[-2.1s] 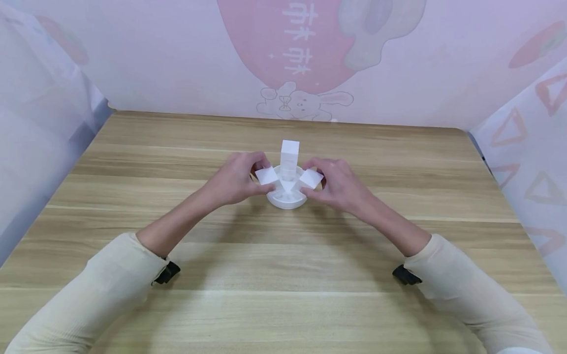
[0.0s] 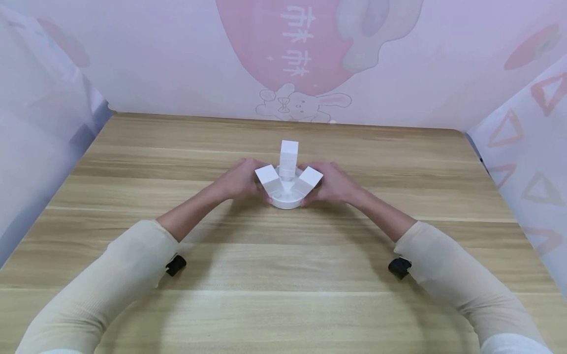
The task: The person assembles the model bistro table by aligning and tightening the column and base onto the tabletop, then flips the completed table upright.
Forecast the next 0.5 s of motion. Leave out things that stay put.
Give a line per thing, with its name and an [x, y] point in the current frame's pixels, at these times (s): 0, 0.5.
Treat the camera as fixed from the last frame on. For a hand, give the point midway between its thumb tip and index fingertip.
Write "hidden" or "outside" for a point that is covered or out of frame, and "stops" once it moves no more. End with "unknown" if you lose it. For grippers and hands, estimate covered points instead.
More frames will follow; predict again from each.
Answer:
white square table leg: [307, 182] [307, 170]

